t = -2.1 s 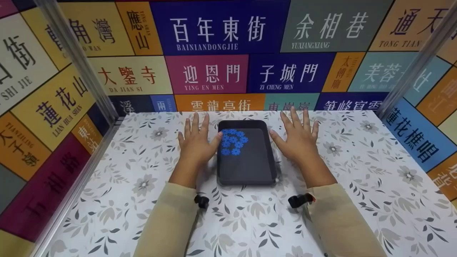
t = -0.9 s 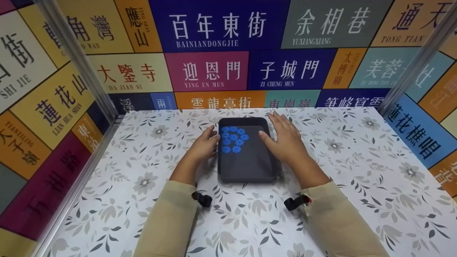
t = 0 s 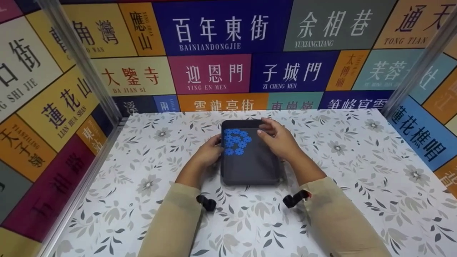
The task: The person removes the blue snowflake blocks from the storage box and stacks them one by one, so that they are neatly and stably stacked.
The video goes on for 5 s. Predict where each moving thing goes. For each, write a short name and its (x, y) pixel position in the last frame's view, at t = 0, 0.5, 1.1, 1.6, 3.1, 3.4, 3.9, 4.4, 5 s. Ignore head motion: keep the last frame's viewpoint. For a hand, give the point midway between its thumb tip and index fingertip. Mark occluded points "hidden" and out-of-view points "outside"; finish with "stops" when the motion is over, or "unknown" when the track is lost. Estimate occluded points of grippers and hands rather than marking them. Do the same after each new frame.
blue snowflake block: (247, 140) (247, 140) (247, 140) (247, 140) (246, 138) (249, 132) (266, 129) (285, 137) (284, 143)
right hand: (264, 121) (258, 123) (253, 124) (253, 128) (251, 129) (255, 124) (274, 121) (293, 129) (291, 135)

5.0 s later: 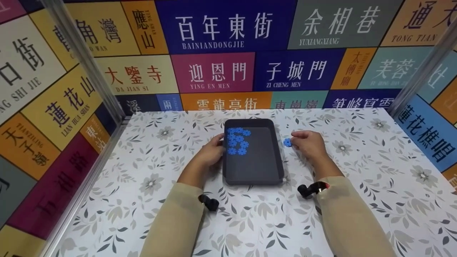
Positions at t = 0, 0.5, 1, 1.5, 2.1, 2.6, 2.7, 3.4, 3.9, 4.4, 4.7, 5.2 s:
right hand: (295, 134) (296, 134) (296, 130) (287, 130) (274, 125) (257, 124) (255, 123) (251, 121) (252, 127) stops

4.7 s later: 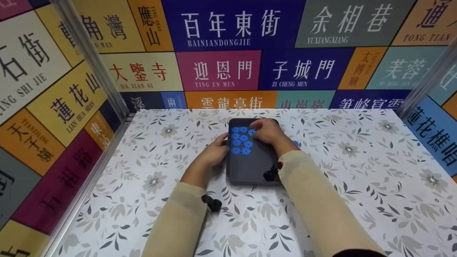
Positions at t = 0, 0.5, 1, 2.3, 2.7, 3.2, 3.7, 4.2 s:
blue snowflake block: (251, 132) (253, 132) (249, 124) (294, 134) (294, 141) stops
right hand: (256, 127) (256, 128) (253, 117) (300, 127) (301, 134) stops

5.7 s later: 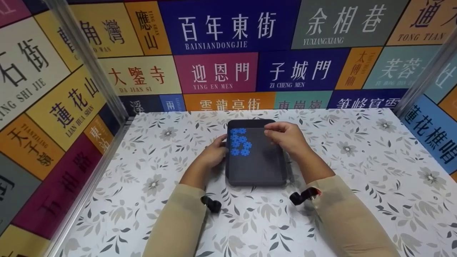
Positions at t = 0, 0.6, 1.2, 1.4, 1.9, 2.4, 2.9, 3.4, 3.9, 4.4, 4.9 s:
blue snowflake block: (245, 152) (245, 152) (245, 152) (245, 152) (245, 152) (245, 152) (245, 152) (244, 152) (244, 151) (248, 134) (280, 135)
right hand: (269, 127) (252, 129) (248, 137) (248, 140) (249, 146) (249, 147) (248, 146) (249, 149) (250, 147) (255, 128) (287, 128)

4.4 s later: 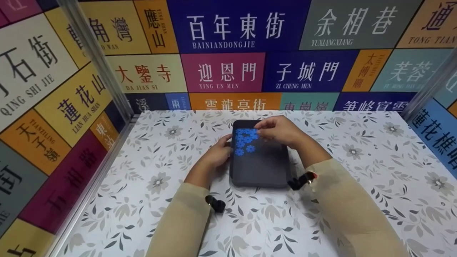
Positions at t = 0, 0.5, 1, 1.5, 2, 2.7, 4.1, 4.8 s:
blue snowflake block: (253, 134) (286, 136) (299, 137) (298, 143) (298, 145) (298, 145) hidden hidden
right hand: (261, 129) (293, 129) (306, 133) (306, 136) (307, 139) (306, 137) (266, 131) (256, 132)

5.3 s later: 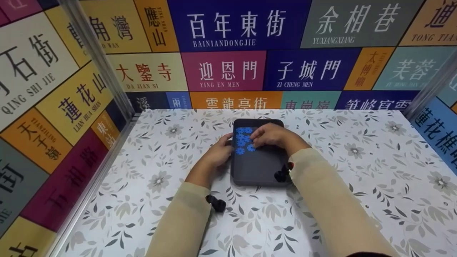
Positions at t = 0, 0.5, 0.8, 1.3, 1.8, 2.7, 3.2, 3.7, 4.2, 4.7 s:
blue snowflake block: (251, 148) (251, 148) (251, 148) (252, 145) (269, 126) (301, 134) (299, 141) stops
right hand: (257, 140) (257, 144) (258, 144) (257, 138) (277, 121) (308, 127) (307, 134) stops

